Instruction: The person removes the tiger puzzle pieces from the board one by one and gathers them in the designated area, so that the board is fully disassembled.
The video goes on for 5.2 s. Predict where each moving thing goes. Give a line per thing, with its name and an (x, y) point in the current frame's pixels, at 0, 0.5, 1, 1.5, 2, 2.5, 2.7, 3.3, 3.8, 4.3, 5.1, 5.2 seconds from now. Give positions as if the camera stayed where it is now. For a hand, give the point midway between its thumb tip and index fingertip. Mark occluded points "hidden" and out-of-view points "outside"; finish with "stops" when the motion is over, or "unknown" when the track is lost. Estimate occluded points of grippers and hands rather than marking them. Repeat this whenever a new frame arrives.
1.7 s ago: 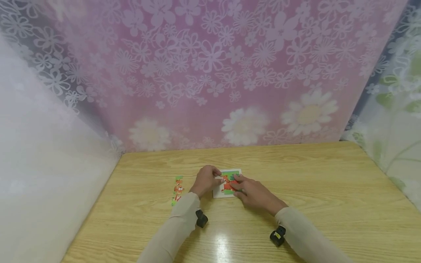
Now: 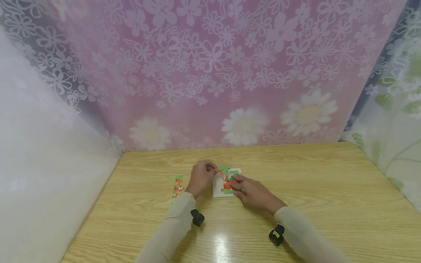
green puzzle piece with orange tip: (224, 169) (199, 167) (191, 174) (191, 177) stops
left hand: (223, 169) (199, 166) (191, 173) (192, 176) (192, 176) (219, 179) (229, 183) (232, 183) (232, 183) (232, 182) (229, 173) (227, 171)

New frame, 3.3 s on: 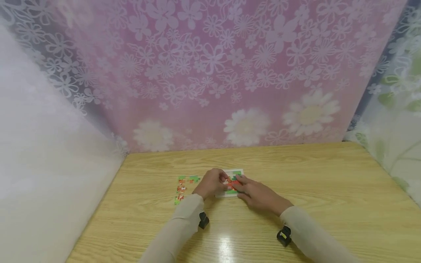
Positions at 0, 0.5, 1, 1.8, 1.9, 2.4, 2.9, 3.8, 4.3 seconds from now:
orange tiger-body puzzle piece: (230, 181) (230, 182) (229, 182) (228, 178) (226, 177) (206, 174) (190, 178) (191, 189) (193, 190)
left hand: (234, 183) (234, 183) (234, 183) (231, 173) (229, 172) (210, 170) (195, 173) (196, 184) (197, 183)

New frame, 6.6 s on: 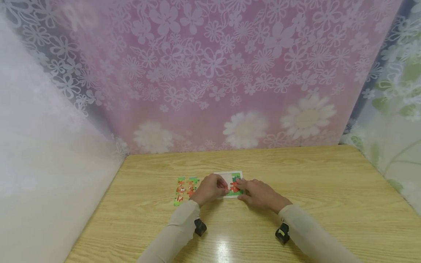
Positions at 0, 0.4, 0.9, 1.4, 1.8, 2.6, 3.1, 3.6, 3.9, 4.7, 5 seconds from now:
orange and green tiger-legs puzzle piece: (230, 192) (228, 191) (207, 187) (193, 192) (190, 198) stops
left hand: (232, 189) (230, 187) (208, 184) (196, 189) (193, 195) (194, 197) (203, 189) (227, 181) (236, 179) stops

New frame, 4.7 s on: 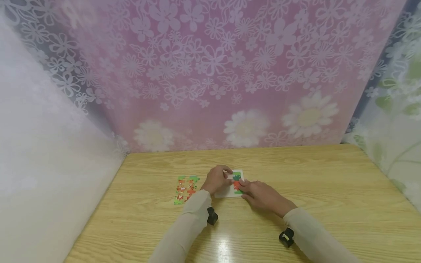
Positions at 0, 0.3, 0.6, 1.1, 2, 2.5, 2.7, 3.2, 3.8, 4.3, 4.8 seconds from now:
green and teal corner puzzle piece: (237, 175) (237, 175) (237, 175) (238, 175) (237, 176) (237, 175) (238, 174) (225, 168) (209, 172) (207, 178) (207, 180)
left hand: (238, 177) (238, 177) (239, 178) (239, 178) (238, 178) (239, 177) (239, 176) (227, 167) (211, 172) (209, 179) (209, 178)

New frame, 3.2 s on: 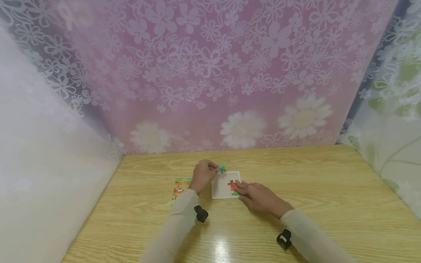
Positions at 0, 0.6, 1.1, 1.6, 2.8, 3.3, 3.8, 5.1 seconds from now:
green and teal corner puzzle piece: (222, 169) (206, 173) (204, 180) stops
left hand: (224, 169) (208, 174) (206, 181) (206, 179) (236, 187) (235, 187) (236, 184) (232, 180)

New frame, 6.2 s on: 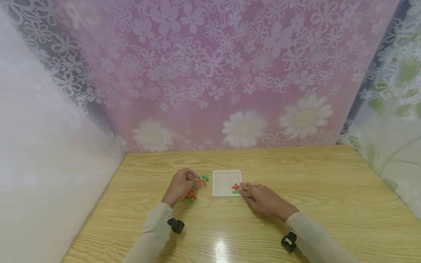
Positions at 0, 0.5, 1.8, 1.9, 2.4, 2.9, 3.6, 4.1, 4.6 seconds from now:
left hand: (203, 178) (205, 185) (227, 187) (233, 188) (238, 190) stops

